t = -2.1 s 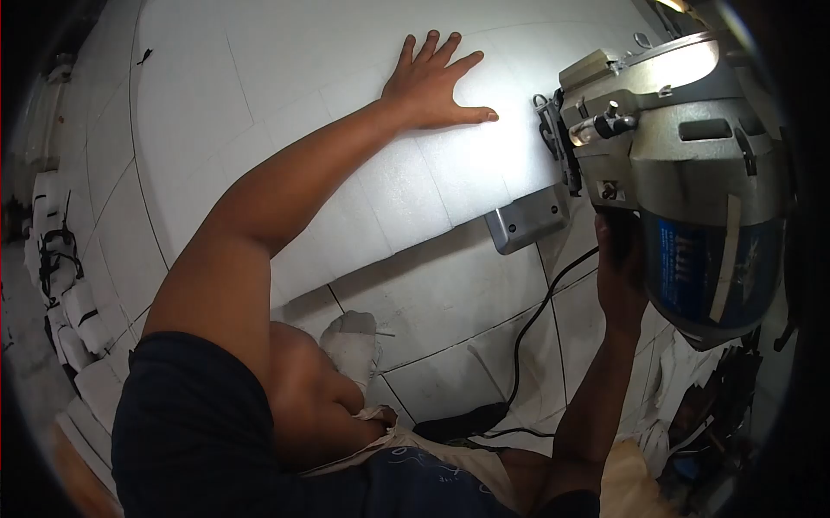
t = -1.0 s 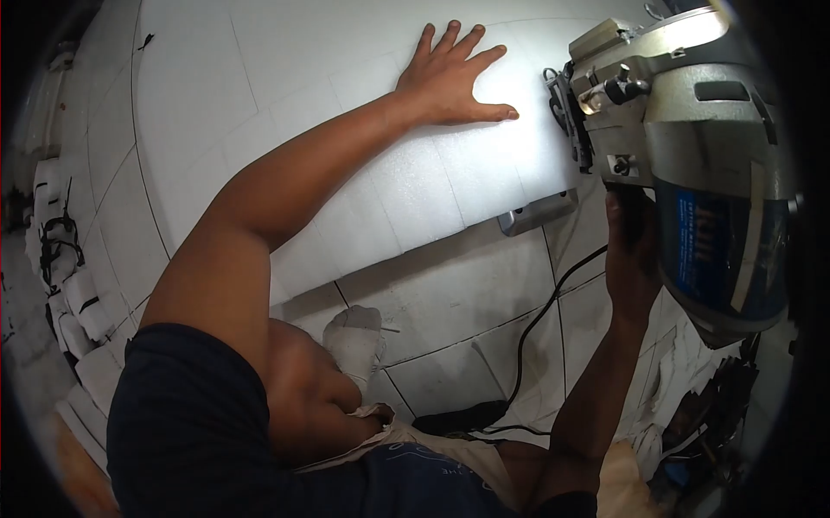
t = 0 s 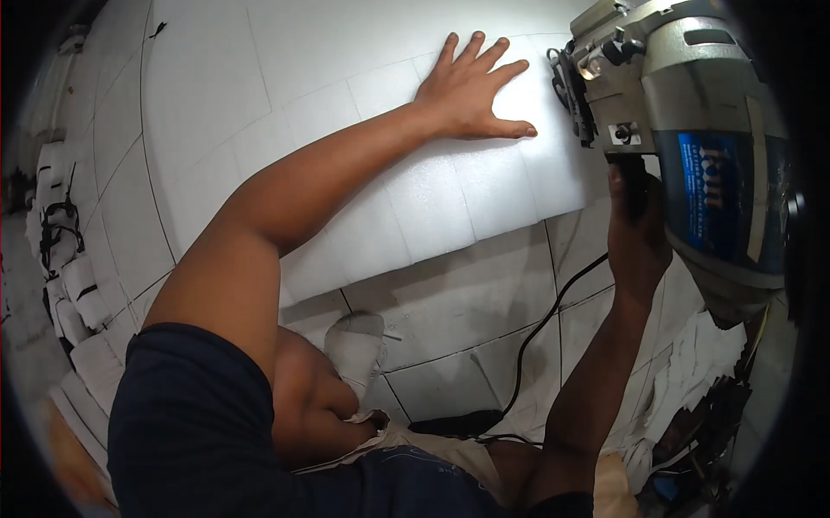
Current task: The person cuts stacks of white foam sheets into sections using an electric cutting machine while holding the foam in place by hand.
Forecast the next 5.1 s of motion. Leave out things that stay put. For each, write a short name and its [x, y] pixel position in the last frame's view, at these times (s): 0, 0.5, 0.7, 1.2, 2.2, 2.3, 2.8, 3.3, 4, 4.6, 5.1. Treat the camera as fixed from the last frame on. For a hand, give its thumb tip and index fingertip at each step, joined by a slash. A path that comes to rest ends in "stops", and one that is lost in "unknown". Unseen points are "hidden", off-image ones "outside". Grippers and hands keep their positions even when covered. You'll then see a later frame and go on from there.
silver and blue electric cutting machine: [681, 114] [676, 88] [668, 76] [656, 48] [652, 28] [653, 29] [651, 32] [634, 36] [673, 280] [695, 263] [705, 257]
right hand: [606, 187]/[640, 175] [612, 149]/[639, 149] [603, 139]/[635, 144] [595, 110]/[620, 125] [582, 88]/[611, 102] [579, 88]/[609, 101] [584, 106]/[612, 101] [586, 127]/[608, 103] [616, 323]/[626, 322] [653, 307]/[665, 303] [667, 313]/[680, 284]

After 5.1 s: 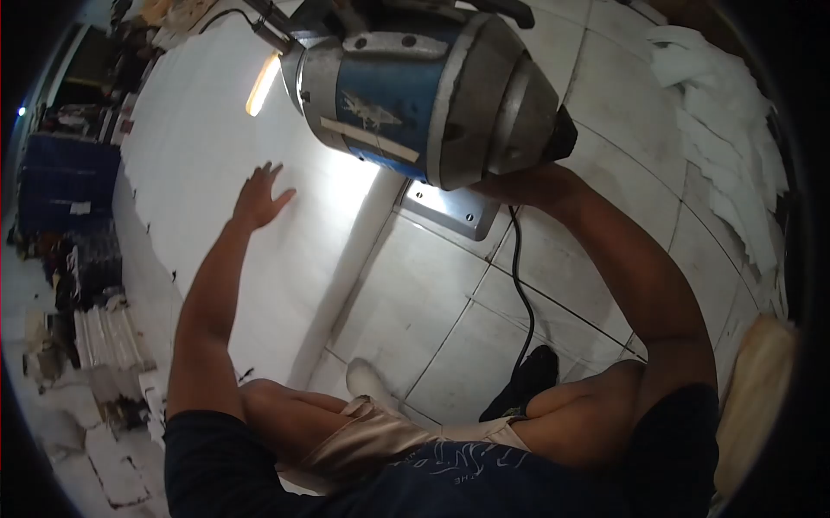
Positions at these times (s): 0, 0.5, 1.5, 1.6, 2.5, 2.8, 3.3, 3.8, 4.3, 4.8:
silver and blue electric cutting machine: [409, 110] [423, 108] [421, 119] [424, 119] [397, 106] [388, 101] [405, 88] [397, 83] [361, 83] [353, 73]
right hand: [463, 172]/[445, 144] [463, 179]/[461, 153] [417, 198]/[418, 170] [421, 199]/[420, 173] [393, 180]/[397, 151] [396, 176]/[379, 133] [421, 169]/[395, 138] [419, 156]/[380, 133] [382, 146]/[362, 124] [375, 145]/[365, 116]

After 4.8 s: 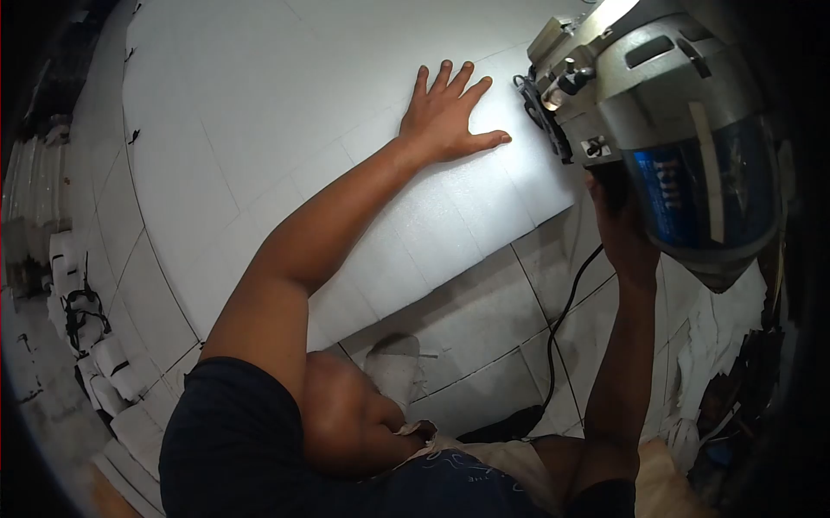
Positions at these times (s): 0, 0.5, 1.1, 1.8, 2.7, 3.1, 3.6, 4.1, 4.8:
silver and blue electric cutting machine: [648, 117] [644, 112] [613, 73] [585, 36] [586, 37] [656, 165] [671, 291] [696, 220] [692, 227]
left hand: [503, 145]/[485, 80] [470, 108]/[447, 59] [469, 119]/[446, 73] unknown
right hand: [591, 190]/[613, 158] [589, 186]/[606, 159] [562, 155]/[586, 129] [538, 121]/[575, 95] [552, 142]/[558, 117] [609, 233]/[618, 221] [628, 330]/[642, 305] [659, 264]/[679, 249] [667, 277]/[679, 265]

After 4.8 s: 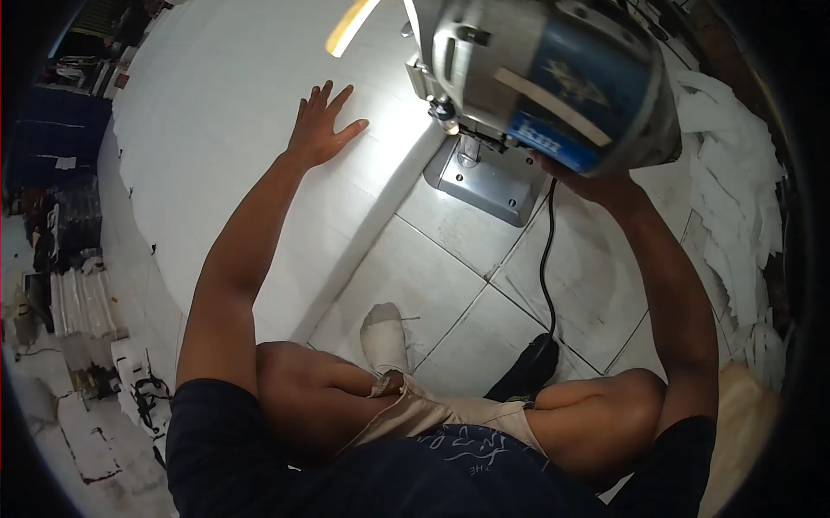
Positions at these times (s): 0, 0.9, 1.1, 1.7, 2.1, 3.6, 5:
silver and blue electric cutting machine: [525, 88] [520, 91] [514, 89] [508, 79] [477, 58] [424, 28] [359, 8]
left hand: [365, 124]/[348, 88] [386, 131]/[363, 86] stops
right hand: [546, 155]/[545, 133] [500, 156]/[501, 135] [491, 154]/[496, 123] [509, 142]/[491, 109] [489, 132]/[457, 106] [417, 104]/[437, 80] [354, 78]/[400, 53]

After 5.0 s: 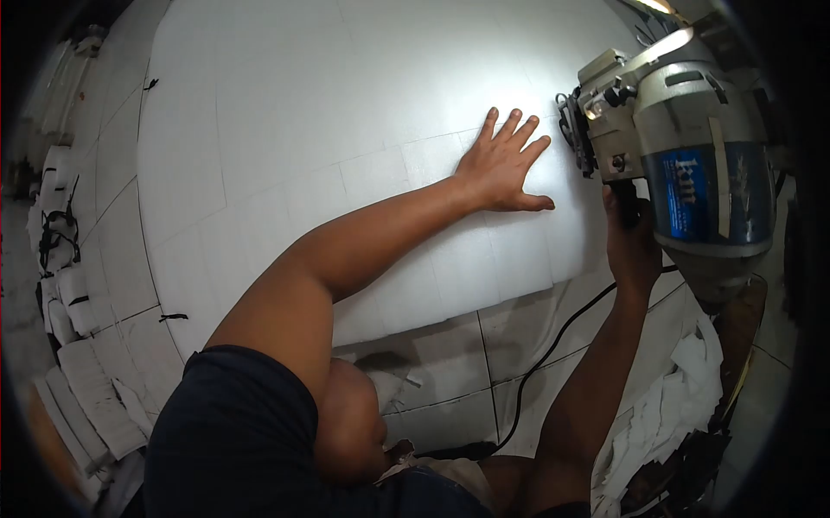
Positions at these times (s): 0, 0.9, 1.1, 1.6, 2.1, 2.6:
silver and blue electric cutting machine: [672, 149] [662, 132] [665, 182] [660, 352] [683, 341] [695, 332]
left hand: [549, 209]/[543, 138] [546, 197]/[541, 139] [543, 186]/[539, 139] stops
right hand: [605, 192]/[634, 200] [596, 203]/[614, 201] [612, 267]/[612, 262] [609, 376]/[633, 359] [641, 361]/[657, 359] [644, 353]/[668, 345]

